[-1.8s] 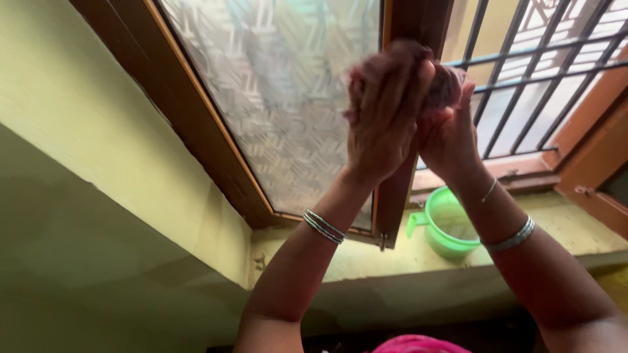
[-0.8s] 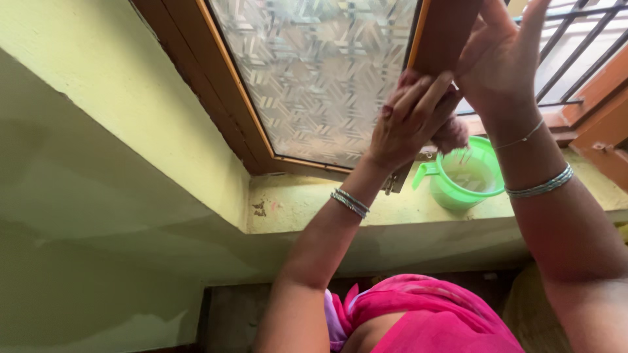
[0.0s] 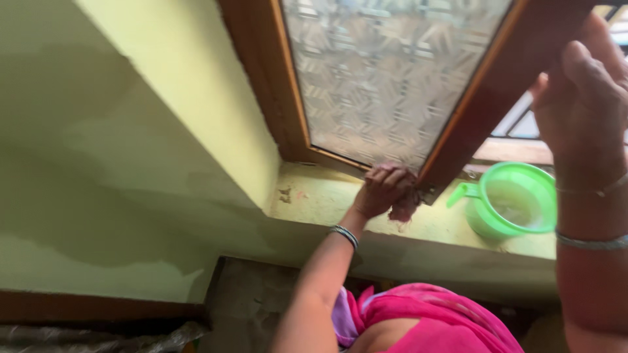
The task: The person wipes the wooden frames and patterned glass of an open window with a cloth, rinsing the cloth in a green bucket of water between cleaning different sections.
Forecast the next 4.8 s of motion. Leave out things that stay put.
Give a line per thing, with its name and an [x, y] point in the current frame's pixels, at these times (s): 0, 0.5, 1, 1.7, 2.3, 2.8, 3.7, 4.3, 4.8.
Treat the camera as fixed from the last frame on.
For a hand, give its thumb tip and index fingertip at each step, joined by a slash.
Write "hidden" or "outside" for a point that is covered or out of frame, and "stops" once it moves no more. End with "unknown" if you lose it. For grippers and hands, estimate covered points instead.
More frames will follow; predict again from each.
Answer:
pinkish-maroon cleaning cloth: [400, 196] [310, 54] outside [334, 147] [349, 125] [446, 57] [379, 90] [360, 166] [546, 79]
left hand: [407, 189]/[413, 176] [280, 52]/[271, 41] [256, 9]/outside [342, 151]/[321, 141] [334, 132]/[359, 109] [378, 180]/[393, 190] [357, 187]/[383, 196] [358, 171]/[387, 181] [357, 171]/[383, 181]
right hand: [571, 56]/[561, 24] [547, 74]/[562, 73] [510, 96]/[507, 91] [452, 124]/[459, 99] [353, 129]/[343, 112] [450, 22]/[471, 12] [388, 74]/[394, 55] [362, 172]/[366, 148] [483, 84]/[538, 65]

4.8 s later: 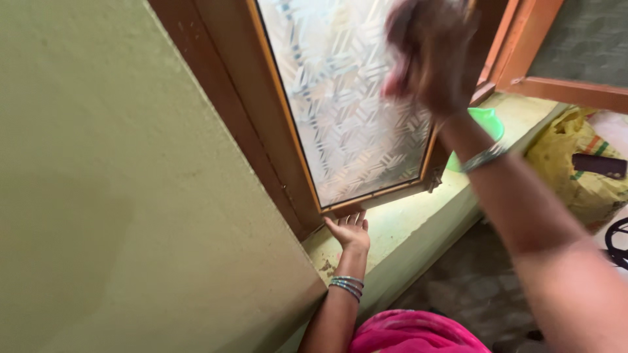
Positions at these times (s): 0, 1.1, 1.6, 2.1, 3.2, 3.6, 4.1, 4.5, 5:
pinkish-maroon cleaning cloth: [402, 47] [434, 1] [404, 161] outside [340, 196] [357, 205] [396, 189] [368, 199] [324, 223]
left hand: [325, 219]/[345, 208] [327, 210]/[345, 199] [325, 212]/[342, 201] [323, 219]/[343, 207] [321, 221]/[338, 205] [319, 228]/[344, 209] [318, 232]/[344, 214] [326, 226]/[351, 210] [313, 228]/[326, 213]
right hand: [373, 77]/[391, 45] outside [407, 153]/[411, 141] outside [340, 214]/[326, 197] [368, 213]/[353, 204] [406, 190]/[397, 180] [377, 199]/[372, 193] [338, 224]/[327, 215]

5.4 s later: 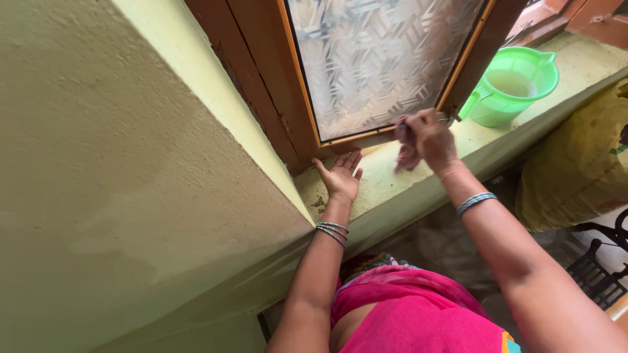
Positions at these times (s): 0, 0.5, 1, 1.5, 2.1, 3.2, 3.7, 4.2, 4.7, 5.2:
pinkish-maroon cleaning cloth: [406, 141] [367, 140] [264, 77] [305, 117] [302, 148] [298, 147] [320, 151] [379, 142] [399, 126] [305, 144]
left hand: [313, 159]/[350, 150] [326, 155]/[359, 141] [316, 160]/[343, 145] [316, 166]/[333, 160] [309, 148]/[312, 141] [323, 175]/[329, 173] [324, 176]/[331, 173] [326, 168]/[335, 165] [296, 156]/[313, 147] [287, 158]/[306, 135]
right hand: [411, 129]/[405, 122] [379, 137]/[372, 132] [270, 77]/[263, 58] [309, 145]/[299, 134] [309, 149]/[295, 138] [312, 159]/[305, 156] [338, 152]/[333, 149] [396, 148]/[390, 142] [399, 131]/[416, 113] [310, 151]/[306, 140]

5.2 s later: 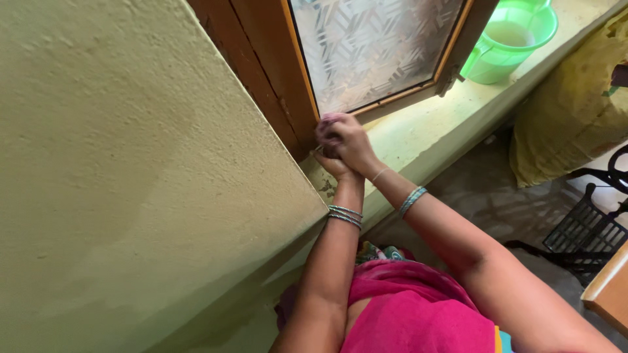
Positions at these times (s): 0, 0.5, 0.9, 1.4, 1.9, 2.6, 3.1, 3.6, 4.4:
pinkish-maroon cleaning cloth: [331, 132] [350, 136] [417, 112] [357, 133] [341, 133] [404, 104] [351, 130] [291, 77] [352, 66]
left hand: [310, 149]/[328, 123] [302, 164]/[323, 145] [300, 165]/[322, 148] [300, 167]/[322, 153] [298, 167]/[322, 150] [297, 167]/[320, 151] [299, 163]/[320, 148] [298, 162]/[319, 145] [304, 161]/[321, 146]
right hand: [337, 139]/[332, 127] [352, 150]/[354, 136] [410, 111]/[421, 99] [342, 141]/[338, 130] [342, 141]/[327, 134] [396, 113]/[392, 96] [335, 133]/[332, 126] [290, 27]/[295, 4] [357, 48]/[361, 44]

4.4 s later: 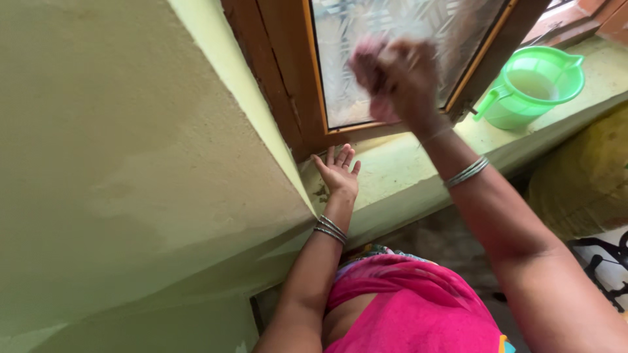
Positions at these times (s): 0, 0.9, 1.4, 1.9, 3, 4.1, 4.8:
pinkish-maroon cleaning cloth: [375, 75] [429, 68] [411, 137] [506, 49] [510, 32] [455, 143] [443, 148]
left hand: [313, 157]/[334, 146] [317, 154]/[342, 146] [318, 152]/[343, 149] [338, 146]/[366, 145] [394, 138]/[402, 140] [389, 145]/[399, 145] [392, 144]/[403, 144]
right hand: [383, 58]/[388, 55] [429, 60]/[439, 54] [420, 132]/[415, 127] [527, 24]/[527, 11] [537, 4]/[543, 4] [476, 135]/[472, 138] [465, 117]/[449, 132]

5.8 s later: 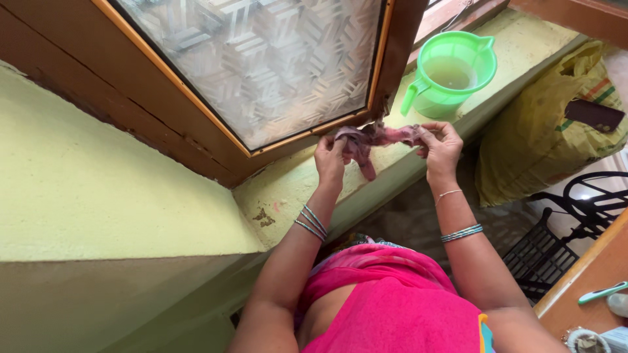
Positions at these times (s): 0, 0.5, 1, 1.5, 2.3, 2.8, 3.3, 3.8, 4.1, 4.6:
pinkish-maroon cleaning cloth: [373, 140] [381, 109] [376, 116] [378, 131] [384, 120] [387, 118] [392, 99] [397, 91] [397, 104] [396, 167]
left hand: [343, 137]/[343, 139] [378, 109]/[375, 98] [375, 117]/[370, 112] [364, 129]/[364, 124] [377, 117]/[379, 111] [380, 116]/[381, 111] [380, 97]/[382, 95] [388, 96]/[387, 90] [394, 111]/[390, 102] [390, 161]/[386, 158]
right hand: [421, 127]/[424, 127] [392, 103]/[395, 93] [391, 113]/[387, 111] [397, 119]/[392, 112] [388, 127]/[389, 109] [386, 118]/[394, 108] [396, 103]/[398, 88] [407, 82]/[408, 74] [406, 101]/[406, 89] [402, 154]/[400, 151]

